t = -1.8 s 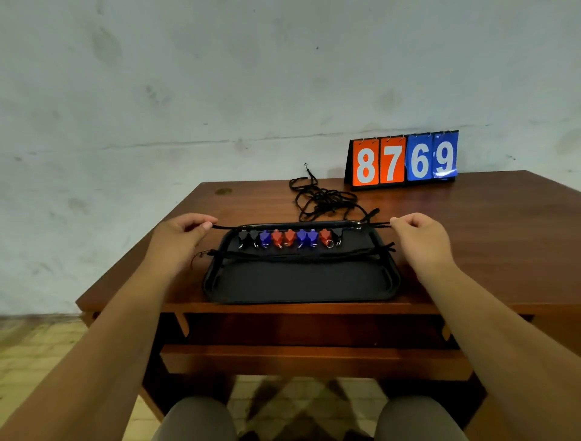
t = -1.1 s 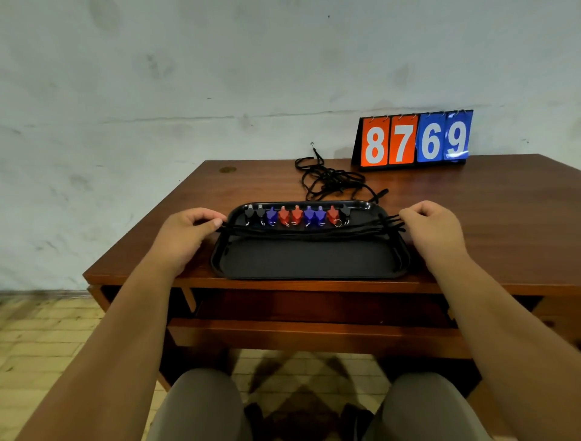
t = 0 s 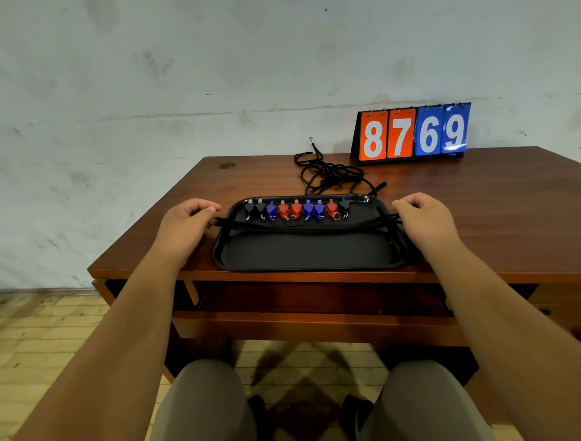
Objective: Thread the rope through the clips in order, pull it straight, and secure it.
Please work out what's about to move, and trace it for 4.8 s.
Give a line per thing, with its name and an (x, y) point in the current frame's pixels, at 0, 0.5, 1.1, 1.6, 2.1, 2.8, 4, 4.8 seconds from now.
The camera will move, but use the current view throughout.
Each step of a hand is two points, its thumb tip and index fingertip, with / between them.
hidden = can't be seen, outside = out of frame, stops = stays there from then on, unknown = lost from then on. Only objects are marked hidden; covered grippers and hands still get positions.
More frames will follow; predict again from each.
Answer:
black lanyard cord: hidden hidden hidden (367, 192) (370, 192) (372, 180) (320, 161) (297, 166)
left hand: (211, 207)/(220, 208) (219, 177)/(231, 179) (326, 172)/(334, 176) (343, 184)/(353, 184) (358, 181)/(359, 182) (366, 152)/(369, 152) (248, 134)/(253, 127) (194, 155)/(203, 152)
right hand: (399, 202)/(394, 207) (397, 193)/(393, 201) (390, 172)/(384, 177) (385, 175)/(380, 182) (387, 173)/(381, 177) (380, 165)/(375, 169) (395, 172)/(389, 170) (393, 162)/(387, 170)

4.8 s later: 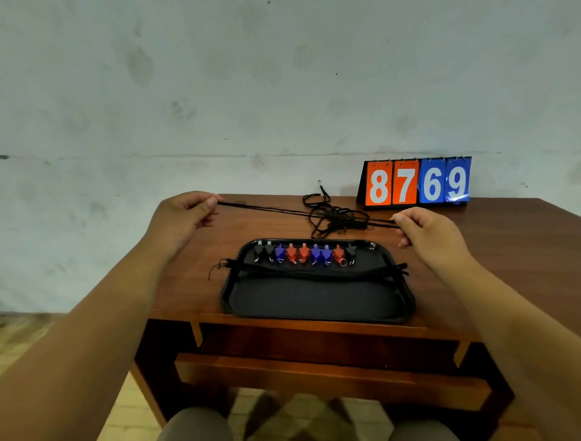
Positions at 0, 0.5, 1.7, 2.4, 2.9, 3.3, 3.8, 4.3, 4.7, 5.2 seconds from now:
black lanyard cord: (307, 215) (313, 244) (309, 273) (316, 272) hidden hidden hidden hidden hidden hidden
black lanyard cord: hidden hidden hidden hidden hidden hidden (320, 234) (372, 207) (390, 210) (397, 217)
tangled bunch of black cords: (338, 220) (338, 220) (338, 220) (338, 220) (338, 220) (338, 220) (338, 220) (346, 220) (351, 223) (348, 232)
left hand: (212, 201)/(220, 200) (226, 238)/(231, 236) (209, 247)/(223, 248) (206, 245)/(221, 245) (255, 216)/(264, 220) (306, 215)/(311, 221) (317, 228)/(320, 227) (367, 187)/(372, 188) (381, 193)/(385, 193) (361, 198)/(368, 201)
right hand: (398, 216)/(392, 223) (404, 246)/(397, 246) (396, 257)/(393, 261) (409, 241)/(395, 256) (390, 217)/(378, 223) (396, 218)/(385, 226) (391, 220)/(381, 229) (383, 216)/(385, 197) (393, 210)/(389, 213) (408, 205)/(404, 199)

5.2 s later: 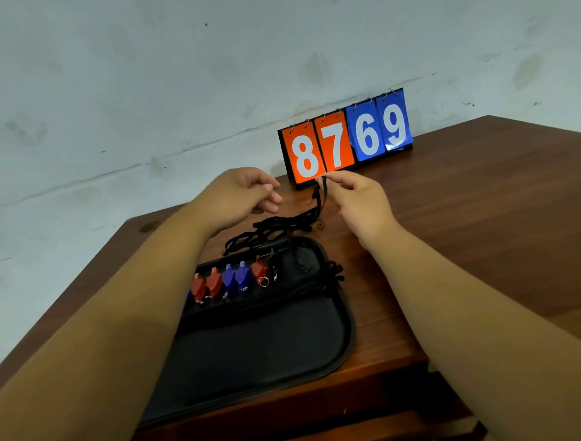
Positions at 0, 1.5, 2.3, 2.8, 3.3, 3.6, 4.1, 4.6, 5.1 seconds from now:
black lanyard cord: (320, 198) (312, 180) (275, 187) (250, 180) (282, 232) (318, 211) (305, 188) (291, 184) (273, 166)
tangled bunch of black cords: (277, 227) (287, 227) (309, 231) (308, 226) (313, 225) (318, 226) (308, 222) (308, 228) (322, 225)
left hand: (265, 187)/(278, 188) (294, 177)/(300, 159) (215, 182)/(224, 176) (157, 159)/(167, 150) (257, 194)/(272, 201) (324, 185)/(318, 195) (295, 171)/(295, 180) (285, 167)/(286, 177) (253, 150)/(260, 164)
right hand: (328, 178)/(323, 171) (312, 187)/(309, 185) (323, 195)/(317, 204) (323, 207)/(323, 211) (322, 196)/(317, 197) (326, 189)/(320, 186) (316, 194)/(311, 197) (307, 202)/(317, 202) (335, 196)/(335, 196)

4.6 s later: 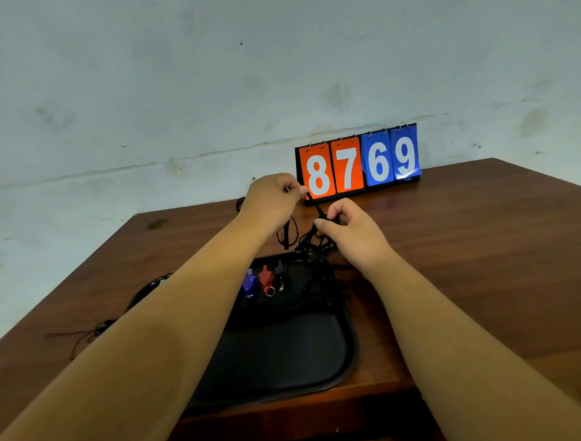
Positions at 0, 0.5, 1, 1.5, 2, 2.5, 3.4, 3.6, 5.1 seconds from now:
black lanyard cord: (307, 200) (291, 182) (279, 177) (283, 170) (308, 187) (271, 231) (212, 231) (210, 246) (231, 306)
tangled bunch of black cords: (318, 244) (331, 242) (338, 239) (334, 241) (330, 250) stops
left hand: (303, 184)/(302, 193) (275, 165)/(279, 178) (258, 157)/(264, 170) (277, 150)/(283, 161) (304, 176)/(303, 186) (212, 181)/(228, 169) (79, 238)/(84, 232) (80, 264)/(81, 251) (100, 322)/(111, 318)
right hand: (320, 220)/(329, 220) (346, 216)/(346, 216) (360, 226)/(360, 226) (345, 229)/(346, 215) (335, 199)/(326, 199) (346, 208)/(340, 208) (326, 216)/(318, 208) (326, 227)/(318, 222) (338, 276)/(328, 282)

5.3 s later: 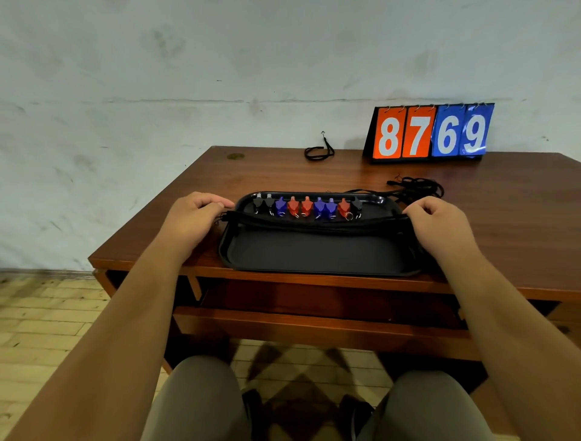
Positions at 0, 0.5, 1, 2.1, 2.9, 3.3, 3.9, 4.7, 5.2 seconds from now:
black lanyard cord: hidden hidden hidden (394, 173) (423, 169) (397, 145) (344, 156) (323, 195) (323, 218)
left hand: (218, 202)/(232, 203) (204, 192)/(220, 193) (297, 170)/(309, 172) (391, 156)/(391, 157) (431, 143)/(431, 144) (369, 94)/(370, 98) (264, 104)/(273, 109) (223, 179)/(220, 185) (231, 209)/(227, 215)
right hand: (414, 208)/(404, 213) (422, 199)/(410, 204) (429, 179)/(419, 181) (420, 185)/(426, 172) (422, 185)/(418, 184) (432, 185)/(426, 185) (418, 192)/(414, 187) (427, 200)/(418, 202) (430, 214)/(431, 231)

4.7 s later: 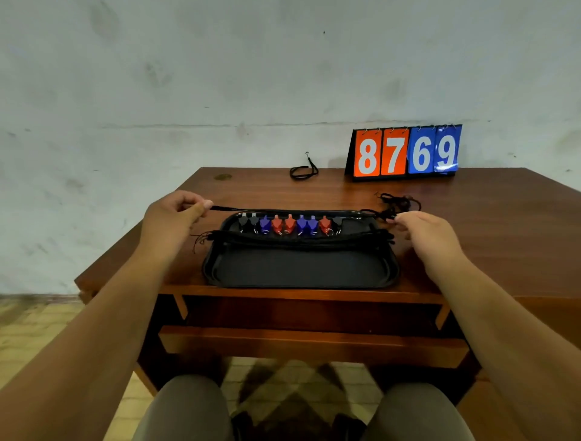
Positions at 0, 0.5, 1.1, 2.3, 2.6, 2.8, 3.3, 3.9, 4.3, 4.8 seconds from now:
black lanyard cord: (303, 213) (305, 235) (300, 240) hidden hidden hidden hidden hidden hidden hidden
black lanyard cord: (304, 171) (304, 171) (304, 171) (304, 171) (304, 171) (311, 170) (319, 177) (354, 198) (358, 200) (380, 191)
left hand: (208, 200)/(205, 206) (215, 228)/(212, 234) (195, 216)/(203, 225) (288, 181)/(293, 184) (304, 178)/(308, 178) (306, 183)/(311, 179) (313, 178)/(319, 179) (364, 172)/(372, 170) (361, 190)/(368, 165) (344, 165)/(347, 163)
right hand: (399, 215)/(391, 218) (402, 228)/(405, 244) (406, 227)/(403, 241) (384, 178)/(376, 183) (368, 171)/(361, 175) (363, 180)/(358, 183) (364, 179)/(358, 182) (376, 164)/(362, 183) (378, 168)/(367, 174) (389, 162)/(379, 167)

